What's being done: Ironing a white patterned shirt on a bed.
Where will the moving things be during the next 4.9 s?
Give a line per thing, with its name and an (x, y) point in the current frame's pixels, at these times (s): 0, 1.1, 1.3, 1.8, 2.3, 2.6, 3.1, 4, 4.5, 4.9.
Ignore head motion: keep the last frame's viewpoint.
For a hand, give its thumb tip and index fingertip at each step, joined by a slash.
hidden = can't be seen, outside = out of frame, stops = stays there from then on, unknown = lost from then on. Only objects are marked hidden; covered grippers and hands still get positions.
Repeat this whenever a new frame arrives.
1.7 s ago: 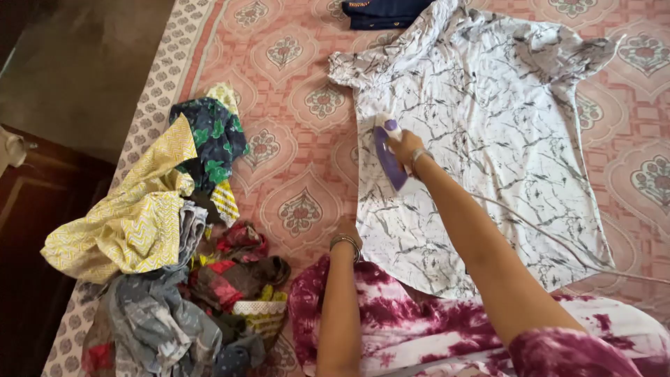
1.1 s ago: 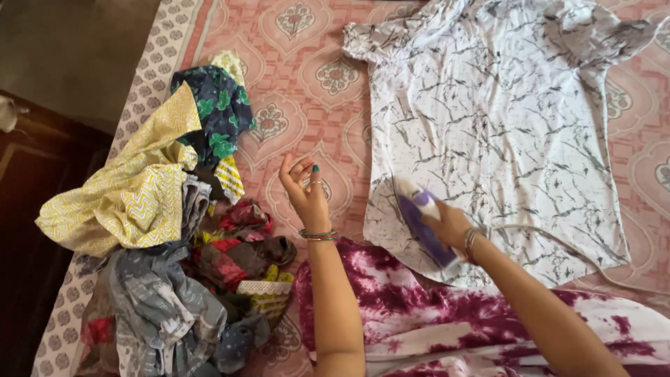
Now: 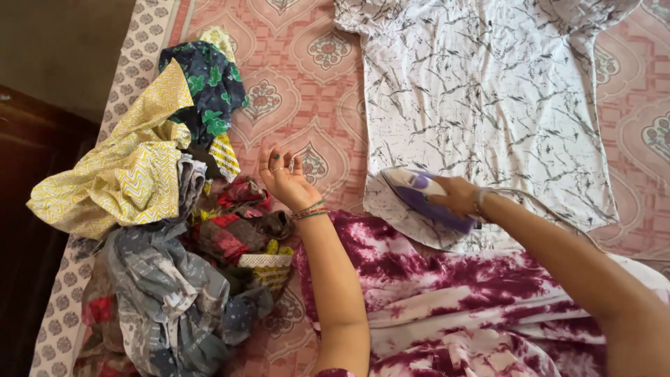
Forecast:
purple and white iron: (429, 199) (375, 184) (421, 208) (369, 205) (526, 201) outside outside outside outside (650, 122)
left hand: (278, 157)/(264, 149) (319, 170)/(305, 160) (329, 186)/(322, 179) (334, 189)/(323, 176) (406, 189)/(400, 168) (468, 209)/(468, 180) (462, 208)/(457, 182) (467, 212)/(466, 182) stops
right hand: (429, 203)/(425, 178) (369, 177)/(371, 164) (420, 206)/(412, 193) (367, 201)/(365, 185) (541, 209)/(544, 197) outside (659, 145)/outside outside (648, 139)/outside (607, 153)/(637, 154)

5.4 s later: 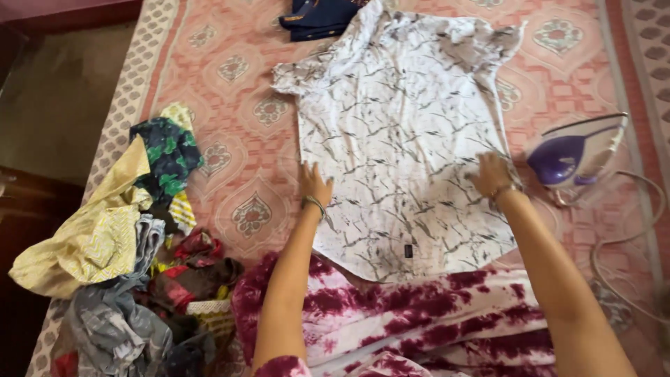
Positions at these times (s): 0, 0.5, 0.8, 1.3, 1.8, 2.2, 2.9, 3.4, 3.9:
white patterned shirt: (403, 141) (395, 157) (397, 154) (401, 242) (406, 237) (409, 221) (398, 227) (409, 229) (408, 233)
left hand: (332, 179)/(314, 161) (312, 168)/(307, 174) (295, 180)/(293, 179) (285, 291)/(289, 277) (254, 194)/(248, 194) (258, 185)/(252, 175) (250, 167)/(243, 167) (253, 183)/(245, 174) (229, 193)/(226, 190)
right hand: (466, 174)/(477, 153) (480, 135)/(485, 142) (501, 141)/(515, 129) (541, 269)/(539, 265) (382, 218)/(381, 193) (350, 179)/(354, 157) (346, 185)/(353, 160) (343, 180)/(347, 157) (337, 174)/(344, 150)

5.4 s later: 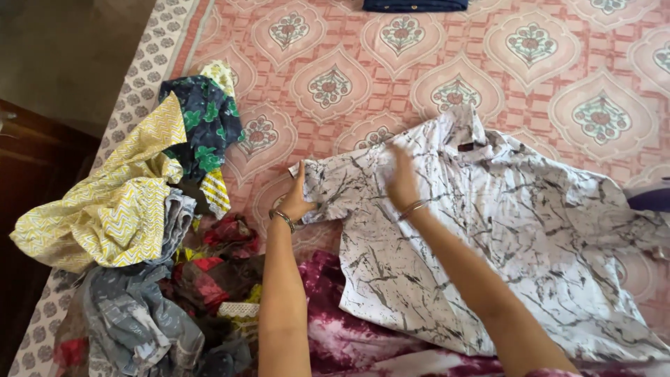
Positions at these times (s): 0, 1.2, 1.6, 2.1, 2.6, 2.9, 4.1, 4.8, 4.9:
white patterned shirt: (487, 251) (474, 247) (466, 234) (471, 245) (471, 245) (469, 240) (509, 236) stops
left hand: (318, 206)/(300, 160) (465, 214)/(448, 179) (467, 218)/(462, 186) (472, 218)/(466, 185) (464, 215)/(446, 180) (459, 213)/(445, 179) (467, 217)/(452, 186) (487, 179)/(490, 155) (486, 178)/(486, 153)
right hand: (383, 172)/(390, 147) (472, 144)/(483, 137) (475, 98)/(471, 94) (471, 161)/(477, 160) (463, 157)/(465, 132) (443, 154)/(446, 151) (440, 176)/(444, 146) (517, 189)/(541, 166) (522, 184)/(551, 165)

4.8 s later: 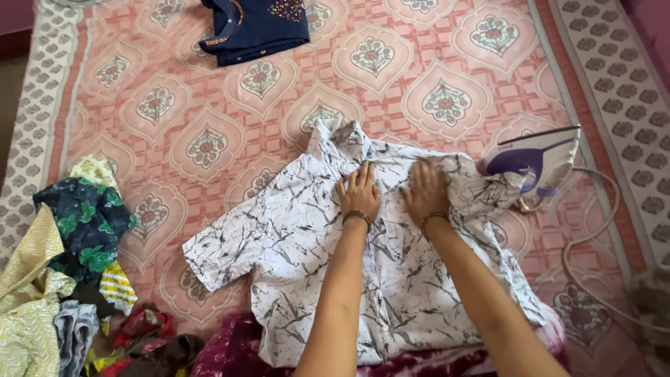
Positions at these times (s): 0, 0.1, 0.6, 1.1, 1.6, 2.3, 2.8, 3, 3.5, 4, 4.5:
purple and white iron: (535, 162) (535, 162) (535, 162) (535, 162) (519, 139) (610, 108) stops
white patterned shirt: (377, 257) (377, 257) (377, 257) (377, 257) (377, 257) (377, 257) (378, 228) (372, 227) (366, 232) (361, 232) (360, 232)
left hand: (374, 187)/(369, 164) (374, 186)/(366, 163) (378, 182)/(376, 161) (379, 172)/(371, 150) (399, 200)/(384, 173) (399, 205)/(386, 177) (474, 239)/(454, 205) (466, 247)/(466, 227) (483, 252)/(479, 216) stops
right hand: (400, 189)/(412, 162) (404, 183)/(421, 159) (380, 177)/(382, 155) (396, 182)/(413, 155) (509, 166)/(516, 159) (603, 130)/(655, 117) (505, 154)/(505, 159) (490, 174)/(492, 148) (515, 193)/(518, 178) (491, 144)/(480, 148) (508, 168)/(506, 131)

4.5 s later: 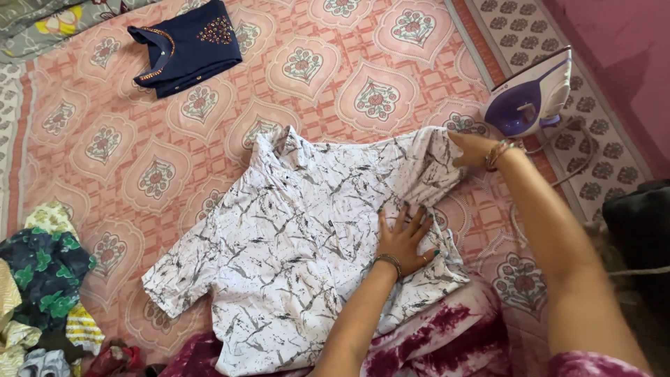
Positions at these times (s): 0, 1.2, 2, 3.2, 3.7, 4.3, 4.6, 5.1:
purple and white iron: (530, 96) (530, 96) (530, 96) (554, 190) (515, 229) (513, 219) (510, 216) (509, 224)
white patterned shirt: (319, 249) (318, 251) (323, 247) (333, 255) (333, 255) (333, 248) (329, 245) (327, 249)
left hand: (434, 253)/(430, 218) (434, 254)/(428, 220) (438, 224)/(425, 210) (468, 210)/(474, 201) (466, 219)/(472, 213) (485, 151)/(492, 149) (493, 135)/(492, 131) (499, 136)/(492, 138)
right hand: (454, 165)/(447, 130) (458, 144)/(453, 142) (464, 171)/(479, 159) (560, 178)/(567, 178) (512, 213)/(525, 217) (505, 201)/(517, 204) stops

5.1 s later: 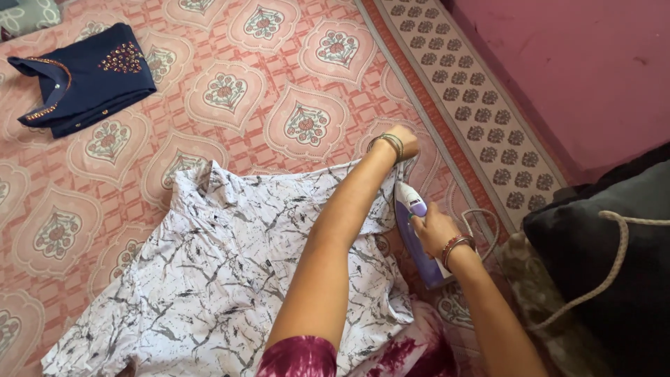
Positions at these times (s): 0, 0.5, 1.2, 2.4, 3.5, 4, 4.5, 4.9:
purple and white iron: (422, 235) (425, 220) (419, 229) (396, 175) (452, 130) (450, 162) (452, 167) (452, 167)
white patterned shirt: (255, 283) (265, 290) (256, 287) (262, 281) (262, 281) (267, 271) (269, 274) (266, 299)
left hand: (412, 147)/(407, 149) (394, 158)/(400, 157) (402, 155)/(394, 151) (374, 244)/(374, 221) (368, 242)/(370, 224) (403, 168)/(398, 163) (381, 164)/(377, 163) (346, 200)/(337, 192)
right hand: (414, 216)/(428, 215) (416, 202)/(429, 205) (411, 216)/(428, 213) (389, 150)/(404, 153) (445, 146)/(453, 143) (435, 190)/(444, 184) (437, 220)/(447, 216) (383, 193)/(388, 191)

